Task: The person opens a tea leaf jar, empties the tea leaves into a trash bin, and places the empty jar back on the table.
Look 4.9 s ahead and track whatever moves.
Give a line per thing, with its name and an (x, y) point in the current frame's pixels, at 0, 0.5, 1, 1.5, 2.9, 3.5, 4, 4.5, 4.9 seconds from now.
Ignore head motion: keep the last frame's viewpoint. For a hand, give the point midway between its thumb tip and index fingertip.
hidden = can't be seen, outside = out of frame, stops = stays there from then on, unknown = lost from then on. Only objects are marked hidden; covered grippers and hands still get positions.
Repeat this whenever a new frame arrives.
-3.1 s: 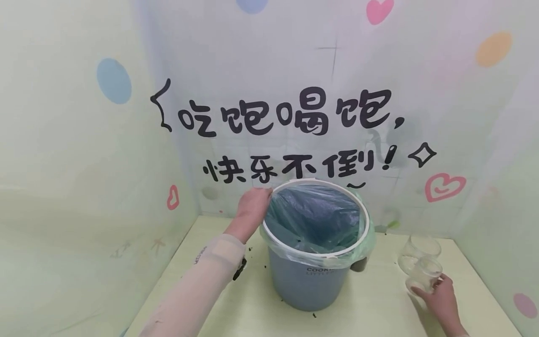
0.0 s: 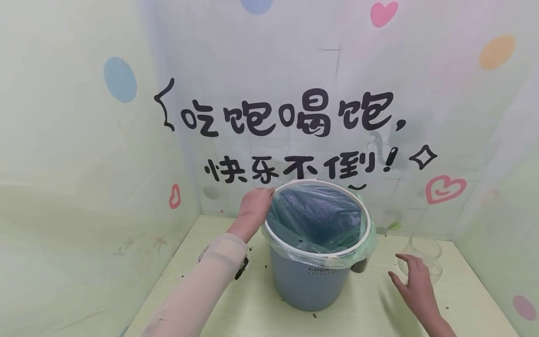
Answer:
right hand: (386, 264) (379, 266) (375, 269) (374, 267) (367, 253) (361, 251) (356, 253) (355, 256) (354, 259)

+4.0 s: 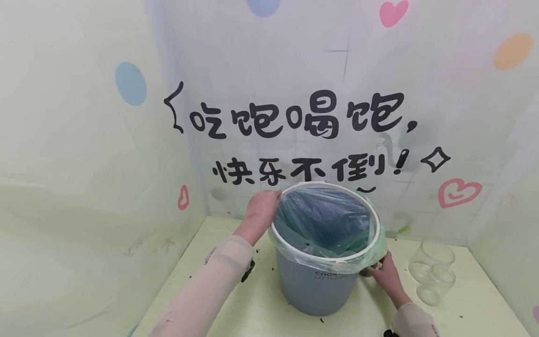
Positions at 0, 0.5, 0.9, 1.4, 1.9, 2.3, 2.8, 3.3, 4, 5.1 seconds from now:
clear jar with tea leaves: (371, 263) (371, 264) (372, 265) (372, 267) (372, 266) (372, 266) (373, 266) (379, 265) (387, 256) (394, 244)
clear round jar lid: hidden hidden hidden hidden hidden hidden hidden (386, 252) (393, 240) (401, 227)
right hand: (365, 257) (363, 260) (362, 263) (361, 264) (361, 265) (361, 264) (362, 264) (371, 263) (379, 256) (384, 243)

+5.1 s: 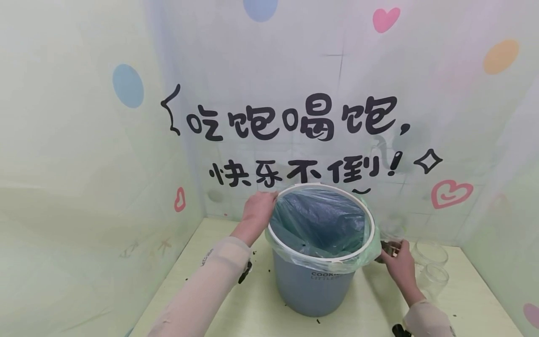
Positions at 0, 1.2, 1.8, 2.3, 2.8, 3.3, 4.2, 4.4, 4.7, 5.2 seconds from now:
clear jar with tea leaves: (388, 244) (395, 230) (398, 224) (398, 220) (398, 217) (399, 214) (395, 209) (394, 207) (391, 200) (383, 182)
clear round jar lid: (395, 227) (402, 213) (405, 207) (405, 203) (406, 200) (406, 196) (402, 191) (401, 188) (397, 180) (386, 162)
right hand: (379, 243) (386, 227) (390, 221) (391, 217) (391, 214) (390, 211) (387, 207) (385, 205) (380, 200) (370, 184)

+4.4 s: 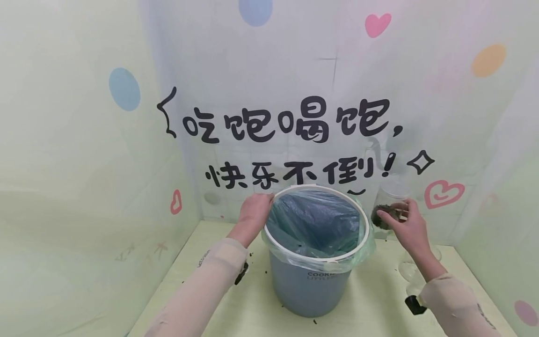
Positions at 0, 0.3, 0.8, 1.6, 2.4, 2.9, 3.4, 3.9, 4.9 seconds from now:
clear jar with tea leaves: (388, 207) (385, 200) (376, 182) (347, 186) (331, 191) (326, 197) (329, 196) (331, 199) (329, 201)
clear round jar lid: (394, 188) (390, 181) (380, 163) (341, 169) (317, 182) (312, 190) (314, 189) (316, 192) (313, 194)
left hand: (268, 198) (268, 198) (267, 196) (275, 177) (318, 185) (316, 187) (317, 180) (323, 186) (312, 196)
right hand: (380, 206) (374, 200) (364, 185) (335, 187) (323, 192) (319, 198) (320, 198) (321, 200) (320, 203)

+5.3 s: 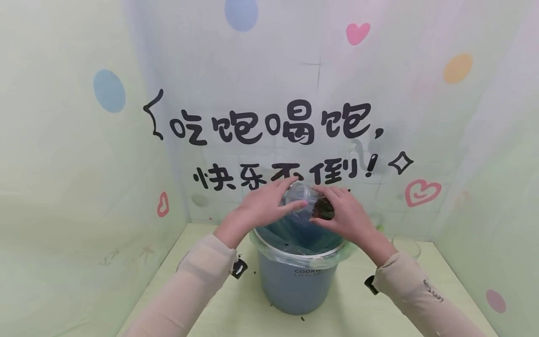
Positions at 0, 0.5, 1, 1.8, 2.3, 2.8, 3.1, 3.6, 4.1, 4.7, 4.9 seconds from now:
clear jar with tea leaves: (312, 203) (312, 203) (318, 204) (324, 204) stops
clear round jar lid: (296, 197) (293, 196) (277, 193) (220, 211) (215, 242) (220, 275) (222, 284) stops
left hand: (296, 191) (295, 192) (280, 185) (224, 203) (218, 236) (220, 273) (219, 283) (221, 269) (224, 250) (225, 232) (225, 226)
right hand: (304, 204) (303, 205) (308, 205) (315, 205) stops

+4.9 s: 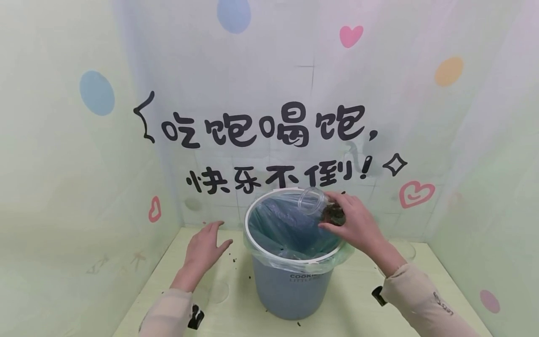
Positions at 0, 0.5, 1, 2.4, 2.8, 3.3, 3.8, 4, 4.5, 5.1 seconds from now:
clear jar with tea leaves: (322, 207) (321, 207) (322, 207) (333, 190) stops
left hand: (219, 230) (228, 211) (243, 209) (246, 204) (246, 205) stops
right hand: (314, 210) (313, 209) (314, 209) (331, 189) (333, 189) (336, 186) (335, 187) stops

